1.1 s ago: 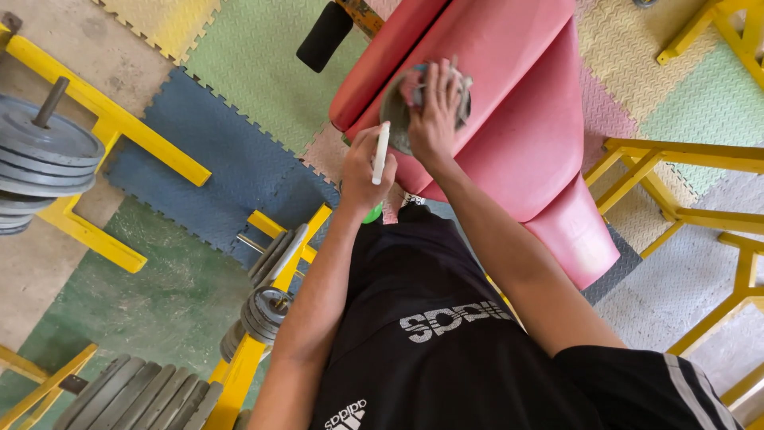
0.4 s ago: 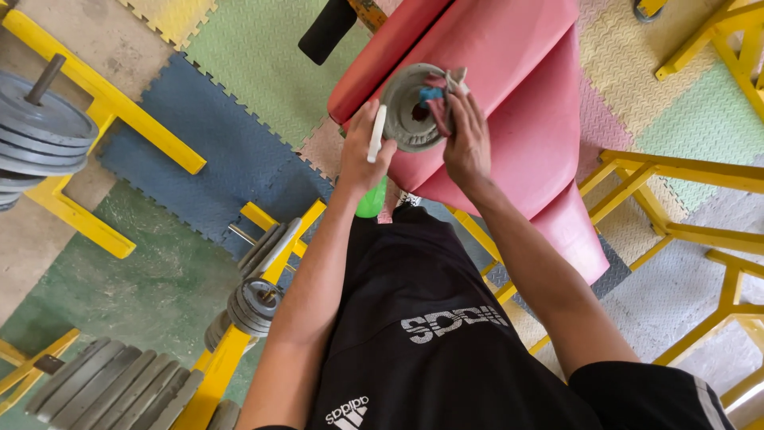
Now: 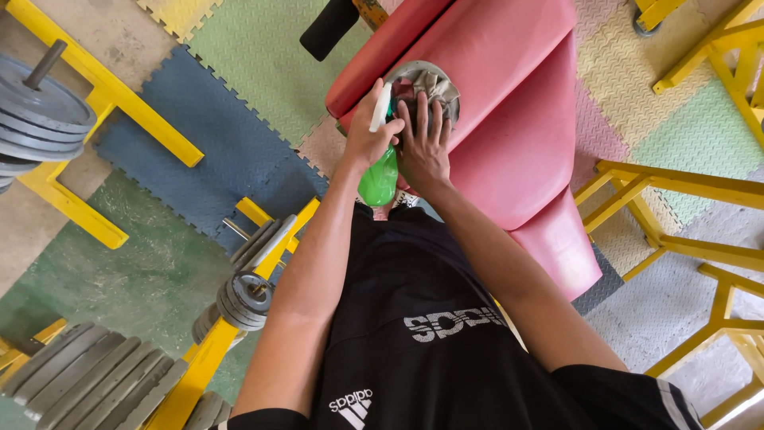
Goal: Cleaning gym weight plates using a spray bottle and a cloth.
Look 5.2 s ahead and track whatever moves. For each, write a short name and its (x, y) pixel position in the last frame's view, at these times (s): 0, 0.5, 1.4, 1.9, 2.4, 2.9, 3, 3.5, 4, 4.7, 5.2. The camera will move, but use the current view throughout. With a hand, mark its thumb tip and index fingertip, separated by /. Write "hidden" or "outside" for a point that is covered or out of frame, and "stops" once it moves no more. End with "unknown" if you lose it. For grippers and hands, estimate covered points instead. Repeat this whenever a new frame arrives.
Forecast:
small grey weight plate: (419, 102) (428, 120) (417, 107) stops
green spray bottle with white nozzle: (380, 158) (385, 189) (381, 187) (382, 182) (378, 182) (385, 169) (380, 170) (369, 180) (367, 182) (366, 181) (357, 174)
multicoloured grey cleaning cloth: (424, 96) (447, 124) (431, 52) (422, 77) (409, 100) (440, 55) (424, 78) (404, 92) (445, 127) (440, 99) (421, 90)
left hand: (399, 122)/(378, 78) (401, 159)/(396, 114) (400, 154)/(373, 119) (400, 153)/(401, 128) (394, 154)/(396, 129) (400, 142)/(398, 105) (391, 142)/(384, 103) (377, 154)/(374, 123) (377, 159)/(380, 130) (377, 155)/(381, 127) (369, 148)/(375, 119)
right hand: (396, 142)/(405, 102) (438, 152)/(438, 130) (430, 62)/(426, 43) (407, 120)/(394, 82) (404, 150)/(386, 119) (430, 81)/(433, 49) (402, 113)/(401, 79) (384, 126)/(387, 89) (430, 154)/(431, 130) (430, 124)/(433, 87) (385, 104)/(398, 79)

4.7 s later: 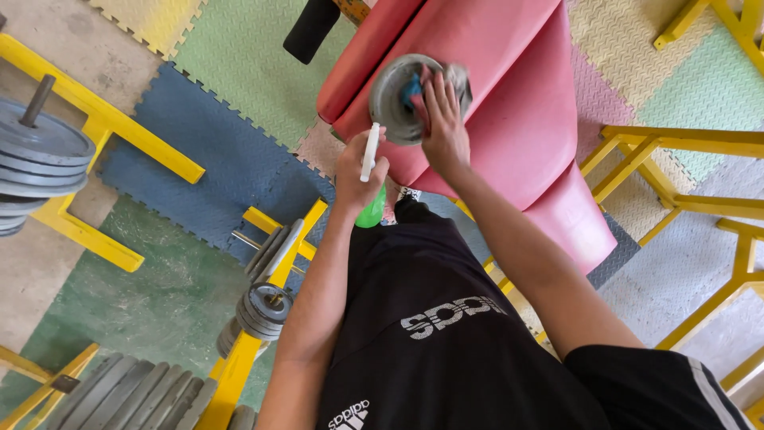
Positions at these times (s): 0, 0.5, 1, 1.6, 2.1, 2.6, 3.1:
green spray bottle with white nozzle: (371, 184) (361, 179) (444, 153) (523, 93) (525, 72) stops
multicoloured grey cleaning cloth: (437, 91) (416, 85) (460, 157) (536, 105) (514, 47) (514, 54) (514, 54)
left hand: (379, 160)/(380, 131) (371, 154)/(373, 124) (478, 125)/(469, 94) (526, 120)/(510, 92) (505, 116)/(496, 99) (414, 115)/(395, 104) (375, 137)/(338, 119)
right hand: (429, 120)/(429, 82) (382, 106)/(392, 79) (443, 174)/(451, 129) (528, 81)/(544, 78) (494, 95)/(523, 36) (455, 90)/(463, 58) (451, 89)/(456, 89)

